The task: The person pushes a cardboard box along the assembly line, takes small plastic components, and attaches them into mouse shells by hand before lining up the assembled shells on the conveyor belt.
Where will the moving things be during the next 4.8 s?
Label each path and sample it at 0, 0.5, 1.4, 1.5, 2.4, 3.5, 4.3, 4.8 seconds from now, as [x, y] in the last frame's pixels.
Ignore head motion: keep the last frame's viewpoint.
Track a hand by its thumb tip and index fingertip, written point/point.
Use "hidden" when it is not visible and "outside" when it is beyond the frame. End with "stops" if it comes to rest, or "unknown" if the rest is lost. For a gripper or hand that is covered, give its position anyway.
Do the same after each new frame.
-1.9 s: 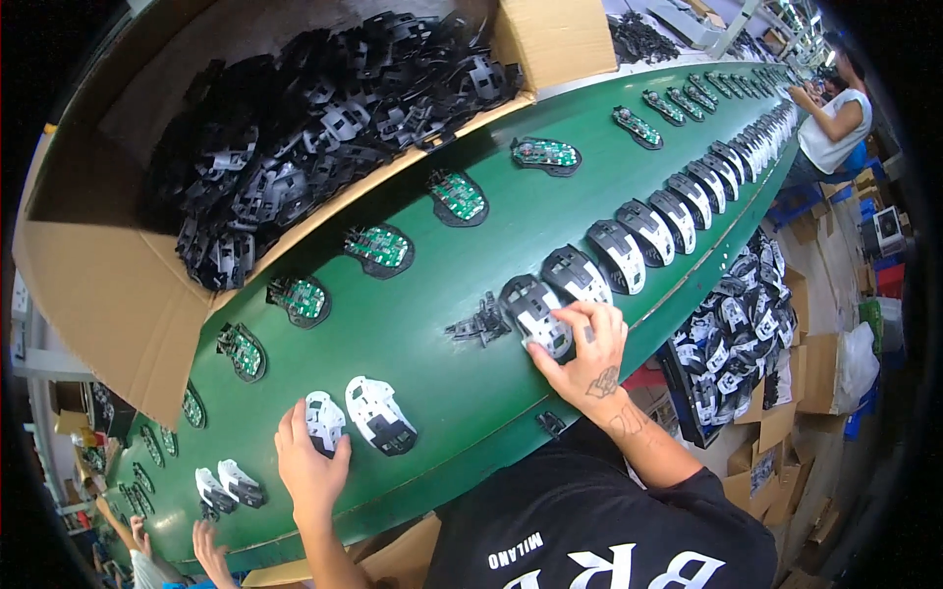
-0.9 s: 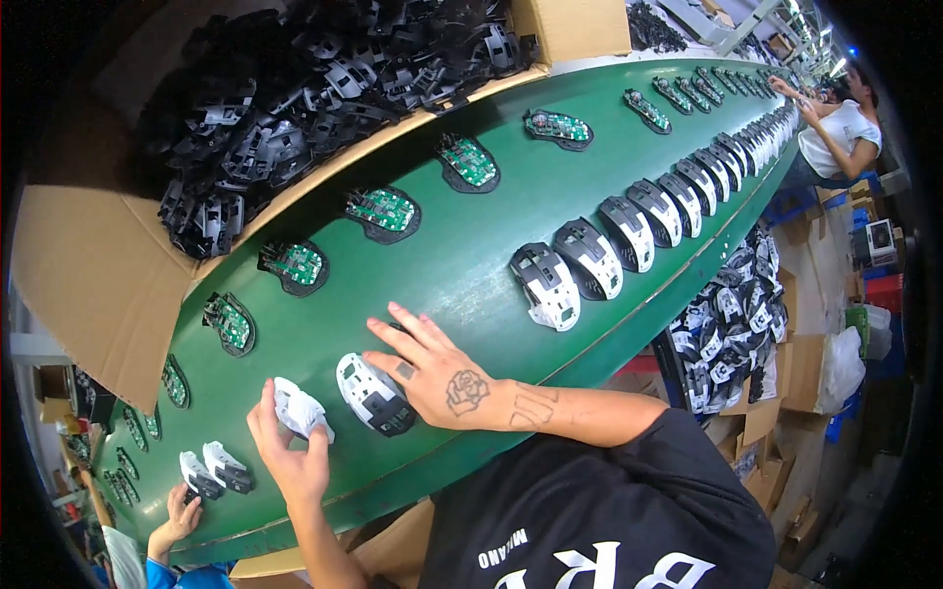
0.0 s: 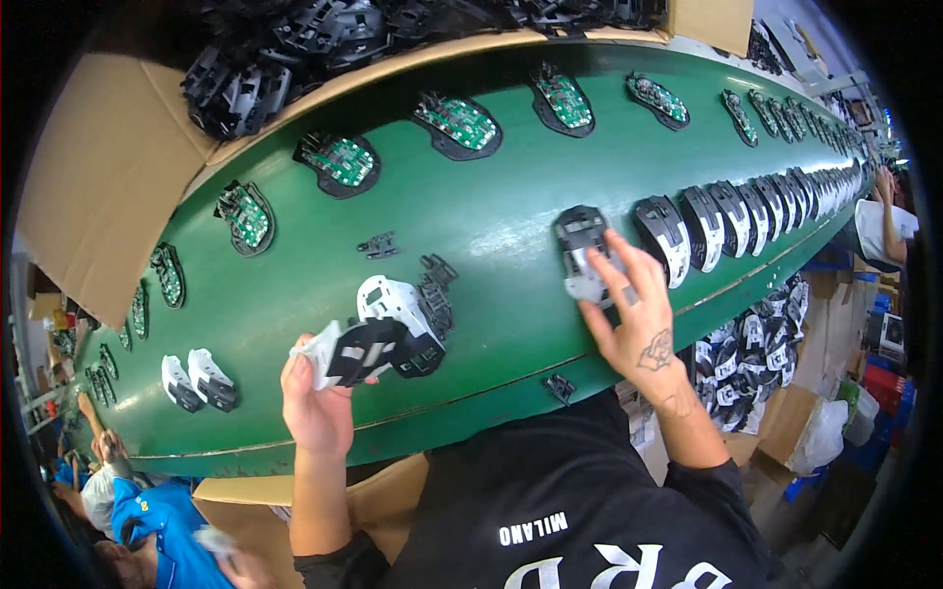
white and black mouse shell: [354, 353] [338, 341] [463, 348] [461, 344] [503, 342] [519, 332] [557, 351] [576, 251]
white and black mouse shell: [401, 320] [401, 320] [401, 320] [401, 320] [401, 320] [401, 320] [401, 320] [440, 320]
white and black mouse shell: [586, 255] [475, 235] stops
small black plastic component: [560, 387] [577, 384] [494, 350] [492, 353] hidden [490, 360] hidden hidden
left hand: [289, 357]/[323, 328] [317, 371]/[336, 291] [438, 396]/[415, 308] [451, 397]/[418, 302] [466, 371]/[426, 302] [512, 363]/[470, 294] [509, 386]/[527, 303] [453, 358]/[439, 292]
right hand: [596, 305]/[593, 249] [576, 398]/[584, 366] [509, 368]/[512, 334] [524, 376]/[522, 347] [518, 354]/[544, 315] [526, 360]/[527, 353] [563, 392]/[589, 311] [575, 292]/[599, 247]

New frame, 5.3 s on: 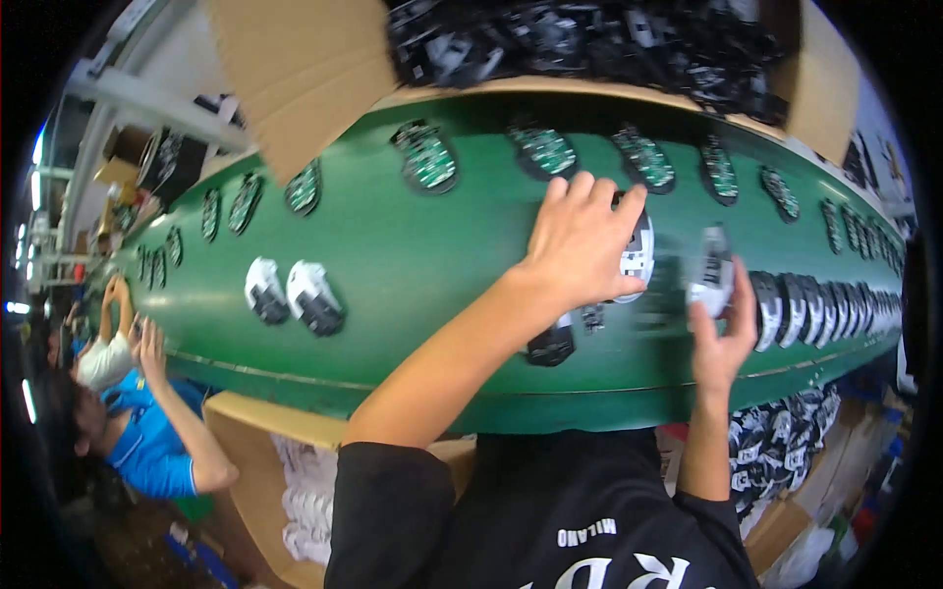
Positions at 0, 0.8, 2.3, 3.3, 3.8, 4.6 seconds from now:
white and black mouse shell: [712, 274] [447, 280] [538, 298] stops
white and black mouse shell: [550, 336] [550, 336] [484, 360] [484, 365] [566, 358] [549, 350]
white and black mouse shell: [632, 255] [388, 257] [493, 273] stops
small black plastic component: [592, 317] [587, 306] [562, 335] [578, 366] [586, 381] [584, 377]
left hand: [631, 284]/[633, 196] [426, 321]/[431, 258] [465, 391]/[476, 298] [440, 324]/[474, 317] [571, 375]/[534, 304] [572, 394]/[525, 321]
right hand: [695, 302]/[732, 261] [588, 328]/[589, 319] [562, 350]/[555, 331] [516, 373]/[517, 354] [588, 374]/[593, 343] [592, 379]/[587, 371]

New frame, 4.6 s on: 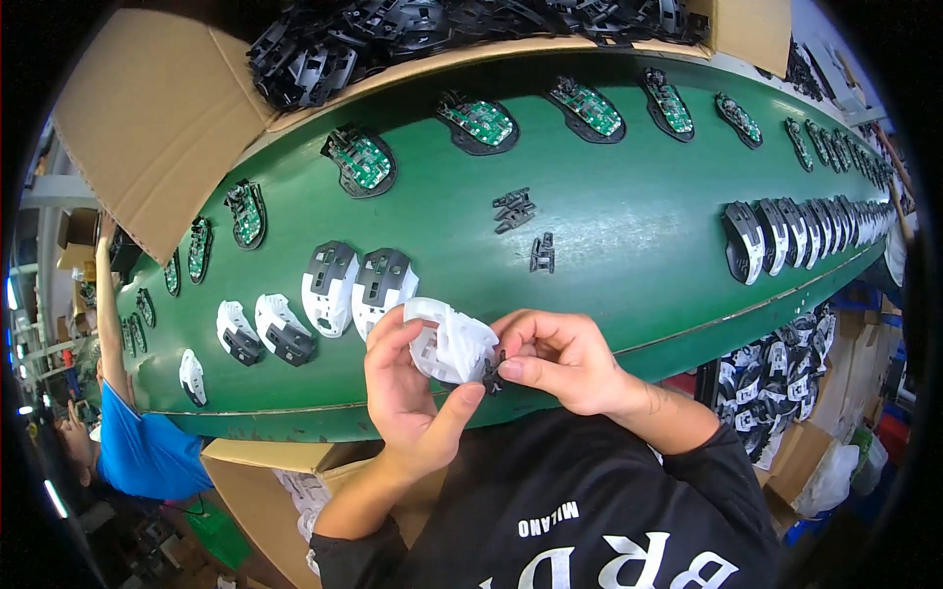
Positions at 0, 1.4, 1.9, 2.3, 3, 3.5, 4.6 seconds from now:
white and black mouse shell: [383, 290] [383, 290] [383, 290] [396, 302] [410, 303] stops
white and black mouse shell: [452, 346] [483, 366] [496, 357] [472, 311] [460, 302] stops
white and black mouse shell: [330, 289] [330, 289] [330, 289] [341, 296] [360, 326] stops
white and black mouse shell: [284, 328] [284, 328] [284, 328] [284, 328] [277, 315] [449, 397] [493, 331]
small black plastic component: [494, 368] [497, 396] hidden hidden hidden hidden hidden
small black plastic component: [542, 252] [542, 252] [542, 252] [542, 252] [571, 256] [544, 353] [489, 368]
left hand: [482, 389]/[412, 324] [501, 404]/[475, 316] [487, 380]/[510, 304] [409, 346]/[403, 277] [274, 348]/[269, 298] [455, 433]/[418, 349] [495, 380]/[450, 301]
right hand: [505, 368]/[502, 359] [513, 400]/[515, 325] [514, 386]/[513, 314] [508, 358]/[493, 313] [585, 263]/[574, 242] [551, 361]/[546, 335] [510, 379]/[507, 375]

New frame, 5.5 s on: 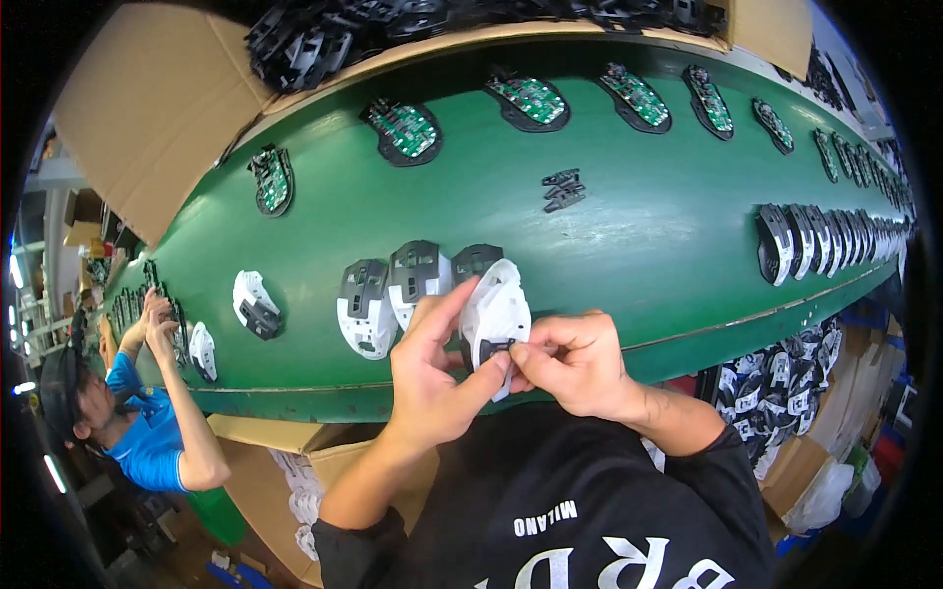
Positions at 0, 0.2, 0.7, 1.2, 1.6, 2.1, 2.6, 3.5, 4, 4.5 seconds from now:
white and black mouse shell: [495, 321] [499, 328] [330, 306] [343, 320] stops
white and black mouse shell: [256, 305] [256, 305] [256, 305] [256, 305] [247, 288] [469, 309] [535, 334] [533, 317] [542, 300] [546, 309]
small black plastic component: [564, 199] [564, 199] [589, 202] [572, 260] [601, 283] [561, 353] [542, 346] [531, 362] [542, 341] [531, 341]
left hand: [502, 355]/[476, 280] [497, 373]/[468, 291] [312, 331]/[345, 315] [282, 329]/[306, 282] [269, 323]/[247, 273] [465, 416]/[464, 318] [525, 414]/[525, 298] [526, 373]/[509, 282] [547, 352]/[522, 275] [536, 348]/[516, 247]
right hand: [515, 357]/[509, 365] [511, 368]/[508, 371] [598, 212]/[593, 175] [601, 260]/[601, 247] [603, 290]/[604, 268] [565, 347]/[556, 316] [556, 350]/[550, 324] [532, 360]/[540, 338] [560, 343]/[557, 338] [546, 348]/[542, 339]

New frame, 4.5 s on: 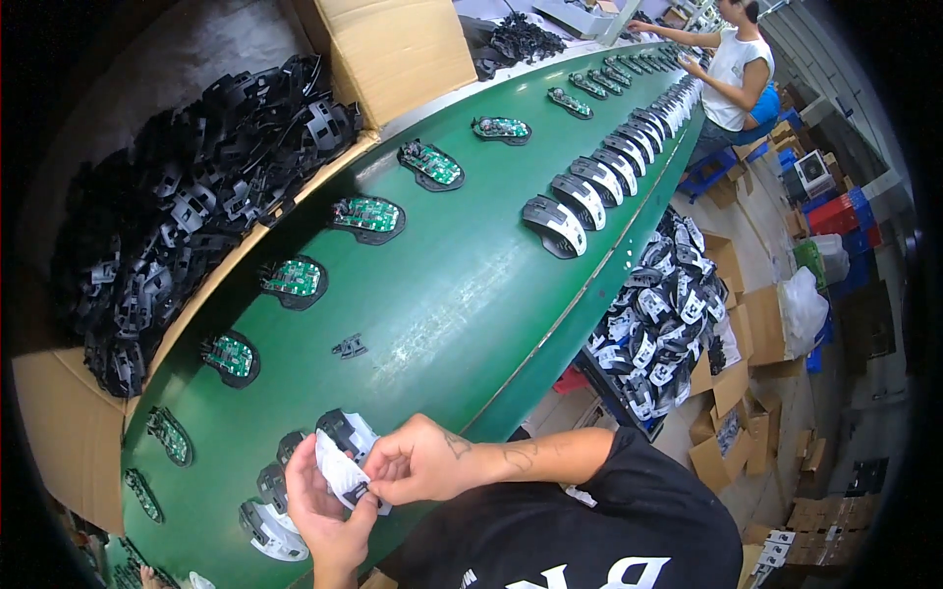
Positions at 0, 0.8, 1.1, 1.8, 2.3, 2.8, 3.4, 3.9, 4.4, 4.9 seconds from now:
white and black mouse shell: [343, 470] [237, 541] [240, 530] [260, 543] stops
white and black mouse shell: [202, 580] [202, 580] [202, 580] [211, 578] [291, 515] [316, 470] [313, 476] [332, 472] [331, 498] [235, 573]
small black plastic component: [349, 348] [378, 336] [386, 344] [421, 318] [394, 469] [364, 458] [363, 481] [374, 490] [369, 512] hidden
left hand: [368, 492]/[307, 435] [252, 559]/[244, 528] [289, 539]/[253, 514] outside/[193, 585] [323, 536]/[276, 499] [370, 490]/[301, 459] [370, 493]/[279, 464] [372, 491]/[300, 450] [369, 515]/[299, 469] [243, 585]/[230, 560]
right hand: [374, 489]/[369, 483] [386, 346]/[364, 328] [395, 341]/[378, 330] [427, 321]/[413, 308] [393, 470]/[390, 460] [373, 459]/[371, 446] [367, 483]/[359, 474] [382, 480]/[372, 471] [375, 509]/[372, 498] [245, 253]/[226, 238]

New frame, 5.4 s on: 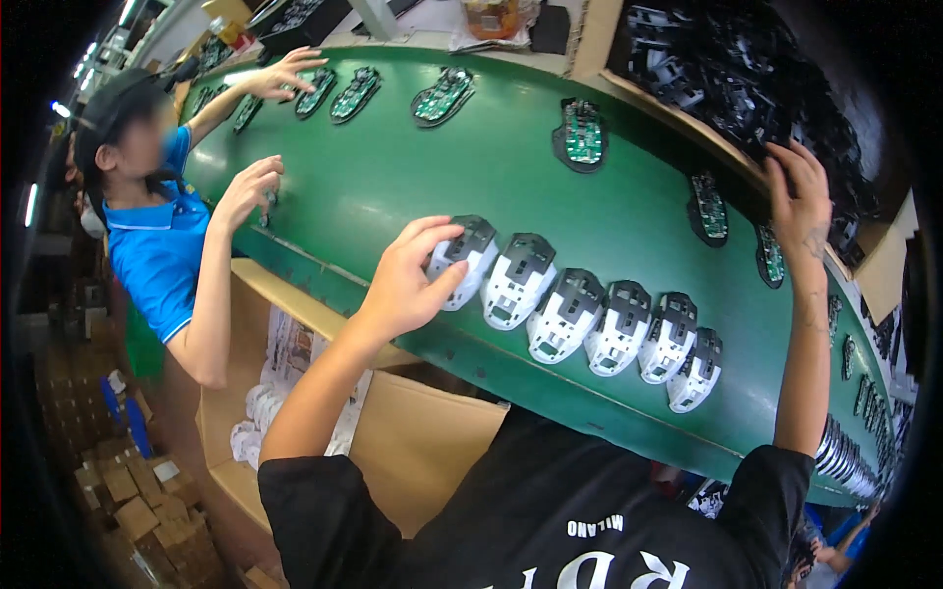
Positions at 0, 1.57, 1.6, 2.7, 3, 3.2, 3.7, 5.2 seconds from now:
black plastic shell insert: [776, 153] [754, 289] [755, 289] [746, 295] [744, 299] [744, 299] [753, 308] [645, 389]
stack of white mouse shells: hidden [280, 408] [280, 408] [206, 360] [289, 206] [325, 213] [337, 172] [337, 172]
white mouse shell: hidden hidden hidden [276, 381] [347, 267] [348, 275] [345, 245] [612, 364]
left hand: [458, 266]/[461, 230] [309, 428]/[274, 385] [307, 428]/[273, 385] [281, 378]/[170, 371] [334, 246]/[268, 176] [352, 247]/[326, 164] [338, 237]/[326, 205] [617, 425]/[611, 339]
right hand: [775, 162]/[774, 145] [748, 286]/[761, 257] [746, 288]/[759, 257] [739, 297]/[750, 266] [735, 301]/[748, 270] [735, 304]/[749, 272] [745, 313]/[762, 282] [615, 409]/[655, 366]

